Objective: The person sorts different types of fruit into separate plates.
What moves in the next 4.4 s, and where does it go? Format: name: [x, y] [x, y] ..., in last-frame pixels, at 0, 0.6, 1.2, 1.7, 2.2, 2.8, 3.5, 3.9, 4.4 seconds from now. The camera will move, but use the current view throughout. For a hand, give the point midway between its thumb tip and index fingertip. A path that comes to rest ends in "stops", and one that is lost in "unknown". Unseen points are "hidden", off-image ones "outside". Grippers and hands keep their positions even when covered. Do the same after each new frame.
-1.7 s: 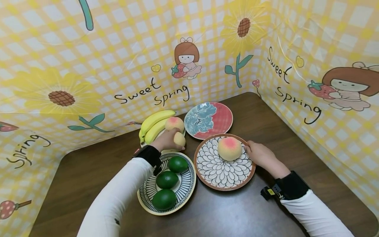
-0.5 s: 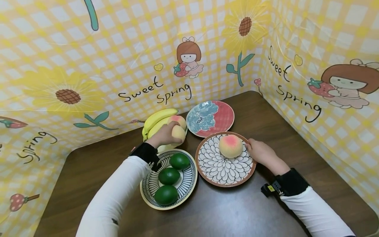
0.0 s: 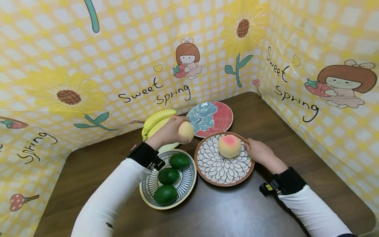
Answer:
yellow-pink peach: [185, 132] [204, 157] [213, 164] [218, 165] [222, 165] [224, 166] [221, 166] stops
left hand: [184, 130] [202, 157] [212, 164] [216, 166] [220, 167] [224, 168] [184, 119] [178, 122] [177, 122]

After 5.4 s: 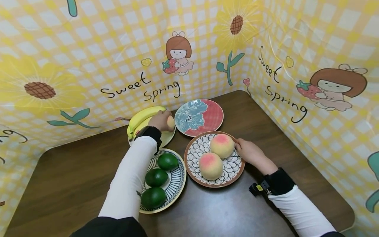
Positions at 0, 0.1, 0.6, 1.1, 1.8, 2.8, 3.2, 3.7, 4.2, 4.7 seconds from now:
yellow-pink peach: [169, 122] [169, 123] [170, 123] [181, 128] [193, 141] [201, 147] stops
left hand: [166, 122] [166, 122] [167, 123] [180, 128] [191, 140] [201, 146] [199, 149] [198, 148] [177, 143] [128, 121]
right hand: [230, 145] [229, 145] [229, 144] [229, 144] [230, 144] [229, 145] [229, 145] [228, 144] [215, 118] [212, 122]

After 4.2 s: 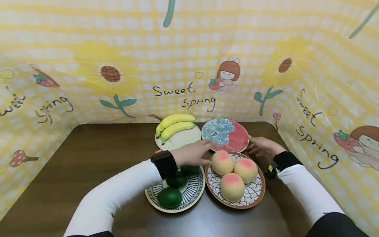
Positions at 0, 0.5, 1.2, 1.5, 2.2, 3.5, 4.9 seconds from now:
yellow banana: [175, 118] [175, 118] [178, 118] [179, 118] [180, 117] [229, 131] [231, 135]
left hand: [208, 151] [166, 120] [167, 118] [169, 118] [172, 117] [220, 131] [182, 120]

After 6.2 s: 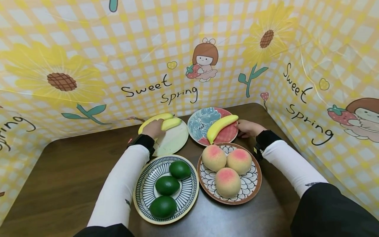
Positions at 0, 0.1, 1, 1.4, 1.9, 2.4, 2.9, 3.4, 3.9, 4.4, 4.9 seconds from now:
yellow banana: [165, 125] [165, 125] [177, 113] [191, 110] [204, 115] [211, 119] [212, 119] [209, 123] stops
left hand: [158, 125] [159, 125] [172, 114] [185, 111] [197, 117] [205, 119] [205, 118] [169, 116] [151, 126] [148, 124] [147, 124]

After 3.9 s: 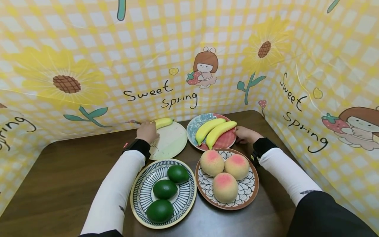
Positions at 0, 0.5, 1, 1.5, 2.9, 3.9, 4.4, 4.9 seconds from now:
yellow banana: [156, 124] [156, 124] [156, 125] [156, 125] [202, 115] [206, 118] stops
left hand: [151, 129] [148, 128] [146, 128] [147, 125] [193, 115] [197, 117] stops

